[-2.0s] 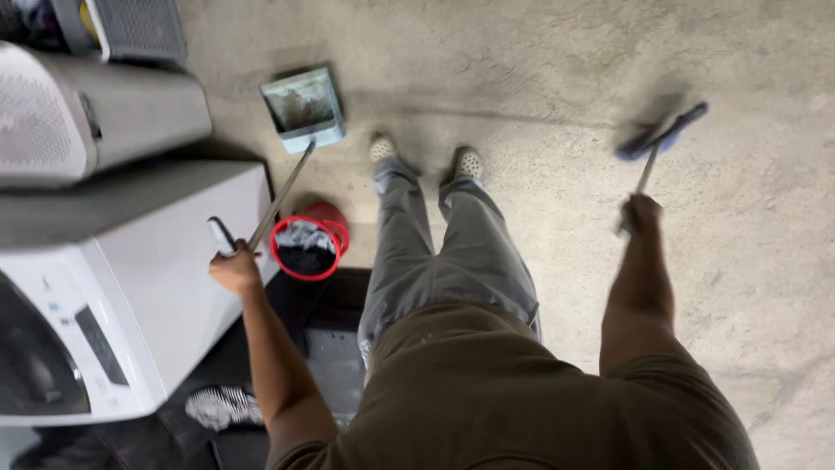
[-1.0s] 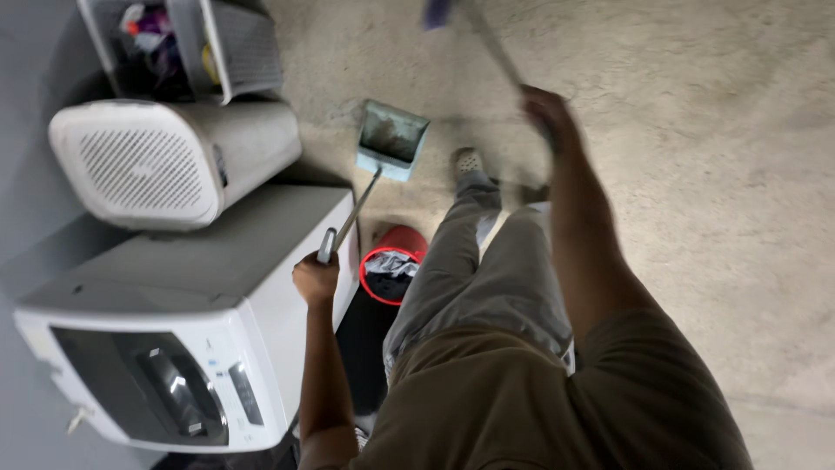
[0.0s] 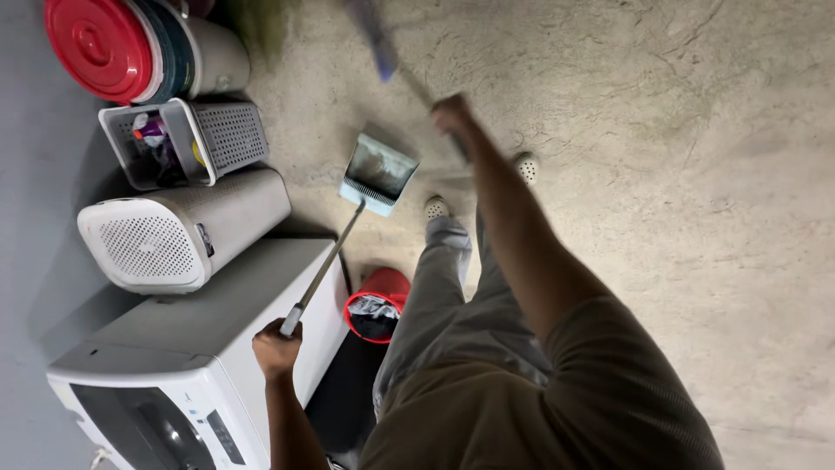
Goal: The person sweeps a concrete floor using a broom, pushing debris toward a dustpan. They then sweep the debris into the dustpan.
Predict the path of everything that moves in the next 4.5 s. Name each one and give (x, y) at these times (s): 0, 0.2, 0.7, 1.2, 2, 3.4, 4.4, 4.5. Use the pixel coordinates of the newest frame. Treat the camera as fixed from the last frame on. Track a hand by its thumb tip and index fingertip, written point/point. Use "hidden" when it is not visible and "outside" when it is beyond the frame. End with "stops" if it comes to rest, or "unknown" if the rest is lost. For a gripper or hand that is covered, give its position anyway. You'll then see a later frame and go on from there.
light blue long-handled dustpan: (376, 178) (405, 149) (515, 81) (567, 63) (671, 95) (807, 177) (828, 188) outside
broom with purple-blue bristles: (416, 89) (566, 35) (691, 147) (718, 175) (520, 297) (755, 327) (739, 390) (740, 389)
left hand: (294, 320)/(289, 326) (316, 296)/(311, 302) (365, 209)/(357, 213) (394, 165)/(385, 163) (532, 66)/(517, 57) (769, 112)/(761, 93) (834, 113)/(828, 92) outside/(834, 90)
right hand: (432, 116)/(438, 117) (584, 78)/(578, 83) (654, 196)/(652, 191) (712, 220)/(705, 225) (533, 277)/(533, 281) (697, 365)/(697, 350) (709, 391)/(705, 384) (720, 364)/(715, 363)

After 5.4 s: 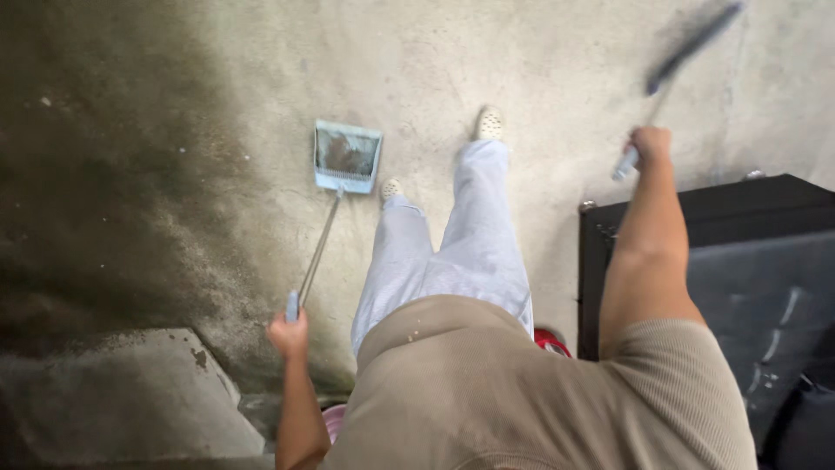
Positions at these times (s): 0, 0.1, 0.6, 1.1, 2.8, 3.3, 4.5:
light blue long-handled dustpan: (346, 159) (352, 149) (385, 121) (384, 121) (370, 73) (380, 37) (377, 34)
broom with purple-blue bristles: (658, 104) (643, 92) (624, 35) outside outside outside outside
left hand: (300, 301)/(293, 310) (305, 293)/(299, 301) (355, 241)/(348, 246) (359, 219)/(351, 225) (360, 164)/(357, 179) (381, 94)/(374, 110) (355, 67)/(349, 84)
right hand: (618, 124)/(620, 122) (606, 112)/(607, 107) (653, 90)/(646, 74) (561, 47)/(561, 39) outside outside outside

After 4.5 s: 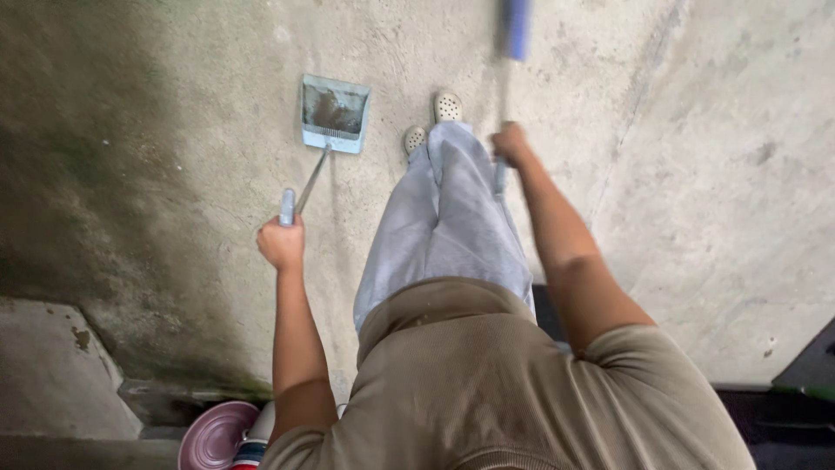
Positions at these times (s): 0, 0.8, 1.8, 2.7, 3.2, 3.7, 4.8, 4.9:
broom with purple-blue bristles: (505, 89) (524, 132) (559, 150) (705, 34) outside outside outside outside
left hand: (294, 215)/(287, 223) (229, 218)/(201, 216) (344, 217)/(343, 201) (374, 68)/(370, 59) (409, 62)/(406, 55) (384, 134)/(382, 133) outside outside
right hand: (498, 140)/(501, 141) (535, 167)/(532, 180) (530, 175)/(530, 178) (655, 92)/(654, 96) (560, 35)/(554, 37) outside outside outside

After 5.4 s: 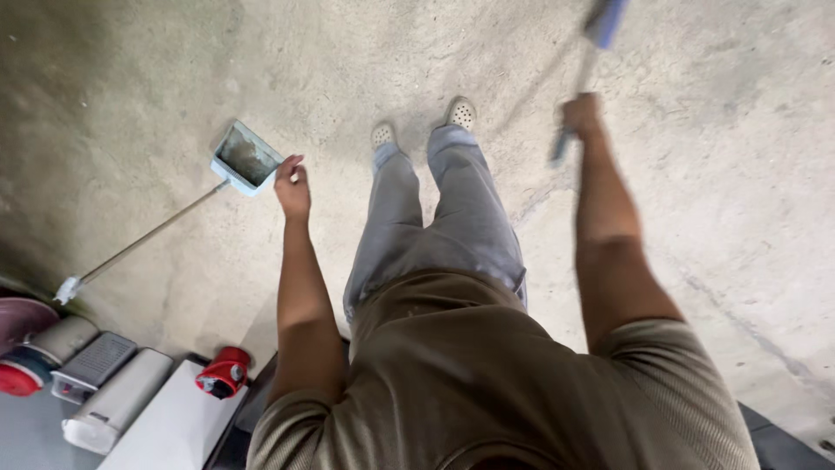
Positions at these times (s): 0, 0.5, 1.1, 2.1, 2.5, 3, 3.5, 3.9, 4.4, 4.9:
broom with purple-blue bristles: (586, 70) (572, 35) (459, 20) outside outside outside outside outside outside outside
left hand: (302, 165)/(302, 155) (308, 172)/(308, 164) (286, 152)/(287, 145) (349, 34)/(350, 24) (366, 99)/(366, 94) (376, 110)/(375, 100) (388, 130)/(387, 126) (384, 98)/(383, 89) (382, 115)/(383, 109) (411, 175)/(409, 168)
right hand: (554, 118)/(558, 118) (586, 111)/(588, 86) (494, 84)/(493, 66) outside outside outside outside outside outside outside

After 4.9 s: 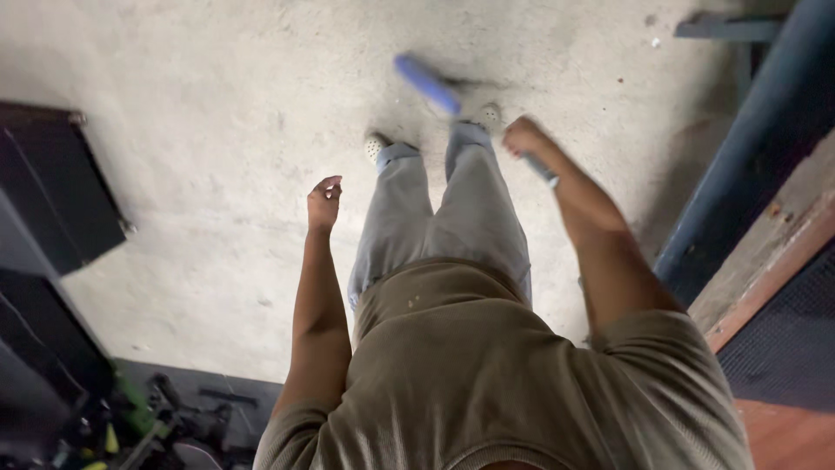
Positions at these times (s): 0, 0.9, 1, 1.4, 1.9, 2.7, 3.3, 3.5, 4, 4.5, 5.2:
broom with purple-blue bristles: (485, 117) (371, 97) (388, 62) (273, 142) (332, 2) outside outside outside (431, 56) outside (369, 1)
left hand: (336, 187)/(339, 179) (259, 225)/(262, 218) (253, 234)/(257, 228) (250, 232)/(256, 228) (191, 147)/(194, 142) outside outside outside outside outside outside
right hand: (496, 143)/(499, 145) (390, 130)/(390, 121) (395, 110)/(400, 110) (307, 170)/(309, 154) (349, 56)/(359, 52) (302, 51)/(320, 48) outside (283, 41)/(299, 36) (393, 77)/(391, 86) (289, 14)/(310, 15) (327, 25)/(338, 30)

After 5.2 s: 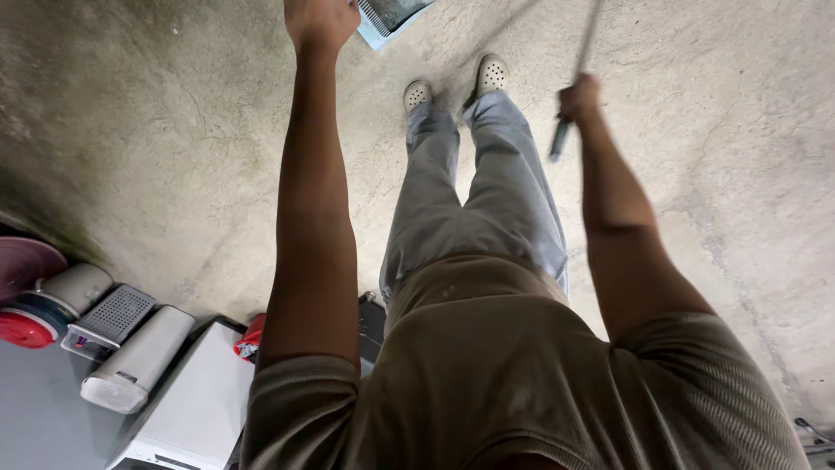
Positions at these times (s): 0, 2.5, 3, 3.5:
light blue long-handled dustpan: (386, 9) hidden hidden (356, 6)
broom with purple-blue bristles: (588, 37) outside (461, 5) (442, 15)
right hand: (561, 91)/(571, 86) outside (532, 53)/(521, 20) (483, 61)/(487, 36)

